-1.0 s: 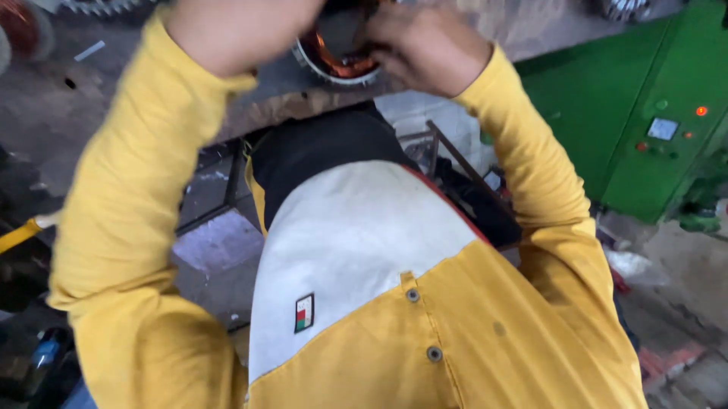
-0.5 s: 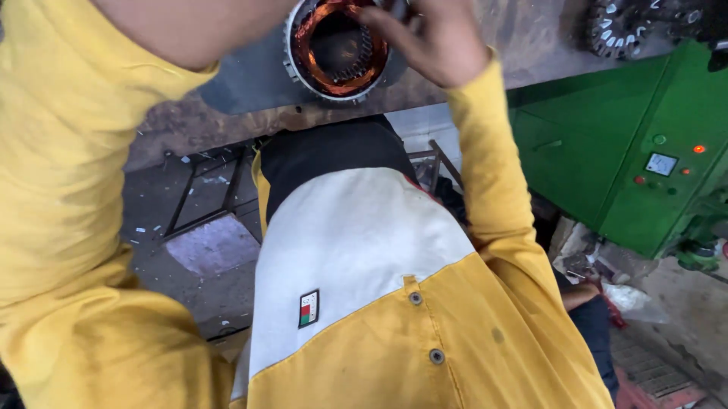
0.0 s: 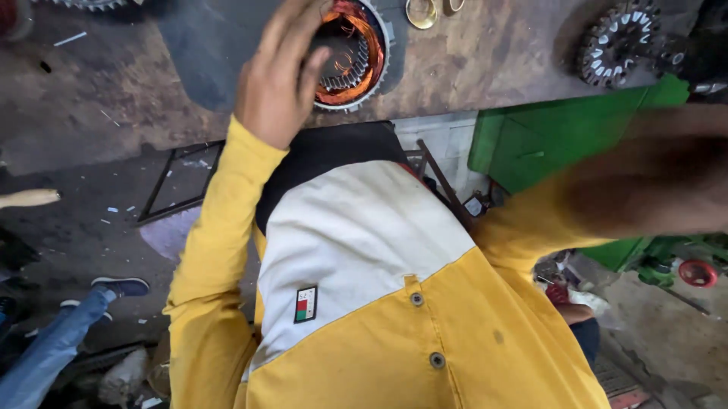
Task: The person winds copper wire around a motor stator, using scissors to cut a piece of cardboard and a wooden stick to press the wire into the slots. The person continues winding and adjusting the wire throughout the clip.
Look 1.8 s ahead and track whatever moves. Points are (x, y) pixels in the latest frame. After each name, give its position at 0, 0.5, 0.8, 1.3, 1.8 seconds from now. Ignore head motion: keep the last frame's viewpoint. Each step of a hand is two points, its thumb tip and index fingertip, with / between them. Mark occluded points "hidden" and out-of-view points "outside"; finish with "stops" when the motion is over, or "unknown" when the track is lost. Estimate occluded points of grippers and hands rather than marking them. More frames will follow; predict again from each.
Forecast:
small motor stator with copper windings: (345, 55) (337, 34) stops
left hand: (321, 52)/(324, 14) (337, 57)/(341, 44) (348, 62)/(344, 56) (365, 76)/(371, 62) (281, 19)/(283, 7)
right hand: (663, 109)/(721, 90) (386, 75)/(389, 63) (385, 78)/(386, 70) (398, 96)/(398, 98) (618, 187)/(638, 180)

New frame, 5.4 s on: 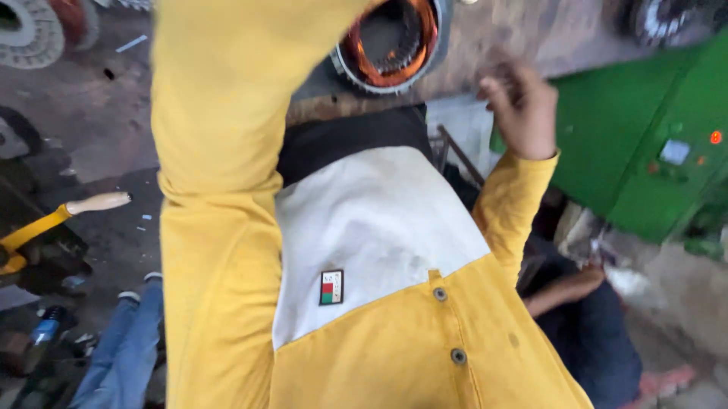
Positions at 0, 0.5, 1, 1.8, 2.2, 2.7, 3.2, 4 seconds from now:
small motor stator with copper windings: (387, 38) (399, 28) (403, 37) (384, 25) (400, 34) (389, 41) (384, 31) (384, 31)
right hand: (481, 76)/(501, 36) outside (533, 86)/(531, 53) (415, 75)/(410, 59) (425, 32)/outside (413, 8)/outside outside (448, 6)/outside

